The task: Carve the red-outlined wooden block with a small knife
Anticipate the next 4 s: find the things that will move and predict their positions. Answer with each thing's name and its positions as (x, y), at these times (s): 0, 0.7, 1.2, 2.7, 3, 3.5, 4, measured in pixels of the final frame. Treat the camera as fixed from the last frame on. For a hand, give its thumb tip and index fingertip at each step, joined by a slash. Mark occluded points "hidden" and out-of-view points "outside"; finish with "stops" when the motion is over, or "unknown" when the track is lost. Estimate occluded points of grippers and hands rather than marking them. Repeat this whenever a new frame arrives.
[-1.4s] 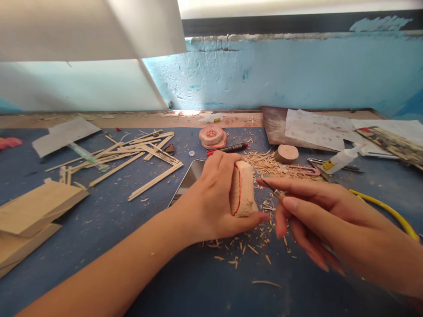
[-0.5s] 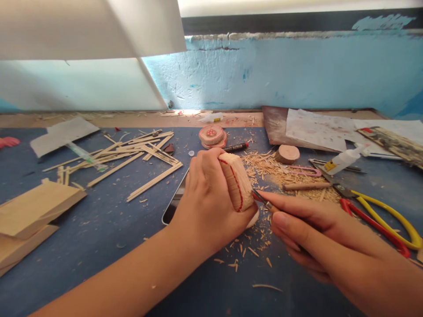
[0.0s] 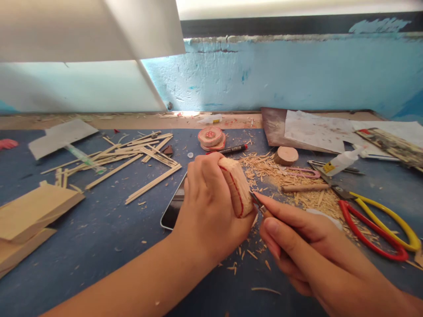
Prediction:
red-outlined wooden block: (236, 187) (234, 183) (233, 184) (249, 204) (234, 186) (237, 190) (231, 185)
left hand: (243, 197)/(231, 165) (244, 196)/(226, 157) (242, 196)/(225, 159) (255, 212)/(246, 179) (244, 197)/(230, 157) (244, 201)/(231, 162) (240, 198)/(226, 156)
right hand: (264, 217)/(238, 208) (273, 223)/(242, 211) (272, 215)/(241, 209) (269, 220)/(245, 234) (278, 217)/(248, 207) (274, 233)/(245, 212) (270, 230)/(246, 197)

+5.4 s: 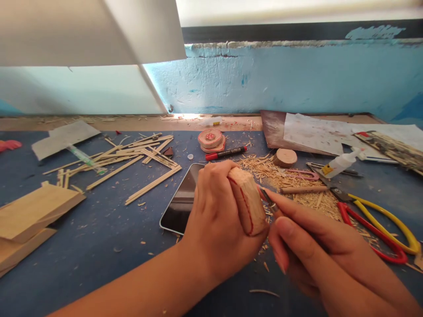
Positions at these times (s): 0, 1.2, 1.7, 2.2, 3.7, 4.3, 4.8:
red-outlined wooden block: (247, 202) (235, 190) (244, 197) (234, 188) (253, 210) (231, 188) (232, 188)
small wooden-handled carving knife: (275, 210) (263, 221) (273, 210) (261, 218) (272, 213) (264, 220) (263, 219)
left hand: (256, 209)/(240, 171) (237, 199)/(230, 163) (248, 203)/(238, 166) (236, 198)/(232, 162) (259, 212)/(247, 178) (251, 203)/(223, 159) (249, 203)/(225, 163)
right hand: (273, 216)/(248, 204) (259, 234)/(239, 205) (263, 218)/(244, 193) (261, 226)/(237, 216) (268, 227)/(263, 271) (268, 228)/(242, 204) (270, 223)/(243, 204)

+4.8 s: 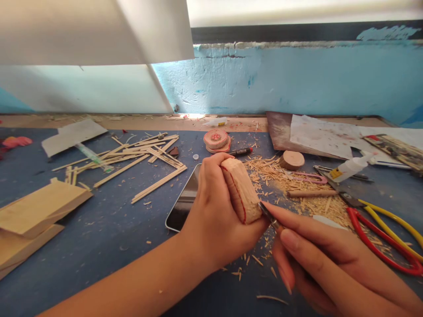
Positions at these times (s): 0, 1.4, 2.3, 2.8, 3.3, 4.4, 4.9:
red-outlined wooden block: (241, 190) (263, 191) (263, 201) (237, 174) (234, 172) (235, 193) (235, 192)
small wooden-handled carving knife: (275, 224) (304, 189) (292, 183) (279, 188) (284, 188) hidden hidden
left hand: (259, 206)/(236, 164) (268, 187)/(264, 175) (294, 230)/(287, 206) (226, 137)/(256, 154) (240, 163)/(247, 160) (243, 198)/(240, 184) (246, 192)/(237, 179)
right hand: (285, 229)/(252, 207) (284, 194)/(277, 180) (284, 194)/(273, 175) (288, 202)/(273, 180) (294, 196)/(280, 183) unknown

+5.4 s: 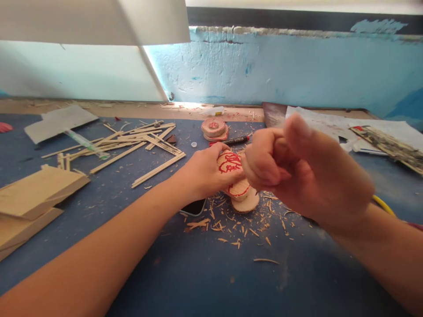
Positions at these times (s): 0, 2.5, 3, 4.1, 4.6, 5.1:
red-outlined wooden block: (233, 173) (239, 175) (238, 176) (242, 177) (239, 179) (238, 178)
left hand: (247, 174)/(234, 158) (249, 174)/(231, 162) (247, 176)/(232, 157) (241, 206)/(251, 167) (240, 204)/(252, 185) (241, 206)/(250, 185)
right hand: (263, 127)/(281, 184) (274, 141)/(331, 192) (278, 126)/(301, 169) (309, 110)/(315, 175) (275, 139)/(282, 210) (253, 157)/(277, 215)

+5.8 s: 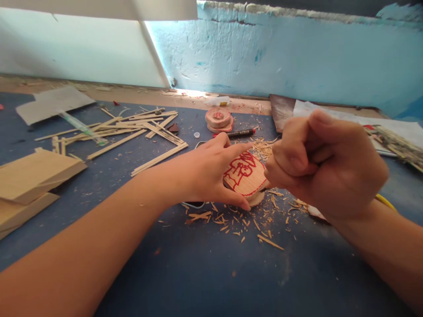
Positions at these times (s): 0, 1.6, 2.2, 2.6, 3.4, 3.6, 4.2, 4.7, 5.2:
red-outlined wooden block: (244, 174) (244, 161) (253, 162) (252, 162) (250, 167) stops
left hand: (247, 207)/(250, 152) (262, 179)/(250, 164) (275, 182)/(258, 167) (272, 179)/(253, 165) (268, 192)/(273, 192) (268, 191)/(277, 187) (266, 195)/(272, 195) (266, 194)/(272, 192) (268, 194)/(267, 193)
right hand: (305, 109)/(309, 169) (295, 181)/(272, 178) (302, 176)/(272, 166) (293, 174)/(269, 166) (305, 179)/(277, 164) (307, 177)/(277, 167) (290, 176)/(266, 161) (308, 180)/(280, 168) (299, 180)/(273, 165)

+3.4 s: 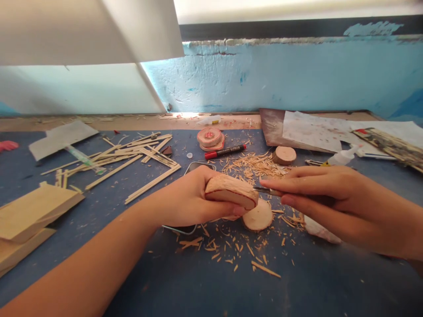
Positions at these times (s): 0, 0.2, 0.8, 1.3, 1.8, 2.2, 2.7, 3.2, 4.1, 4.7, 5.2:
small wooden-handled carving knife: (275, 192) (272, 193) (261, 192) (277, 196) (272, 196) (269, 195) (264, 198) (273, 193) (253, 198) (275, 198) (269, 197)
left hand: (249, 220)/(256, 218) (249, 218)/(260, 213) (248, 222)/(256, 220) (248, 221)/(256, 218) (250, 222)/(251, 218) (246, 220)/(246, 219) (250, 223)/(252, 223) (249, 218)/(256, 213) (250, 221)/(238, 225) (248, 224)/(247, 226) (247, 220)/(241, 222)
right hand: (286, 202)/(257, 189) (287, 201)/(257, 191) (271, 200)/(246, 186) (289, 204)/(259, 193) (281, 204)/(254, 190) (277, 202)/(252, 186) (277, 206)/(249, 190) (289, 201)/(260, 193) (270, 208)/(245, 194) (287, 204)/(259, 196) (282, 204)/(255, 195)

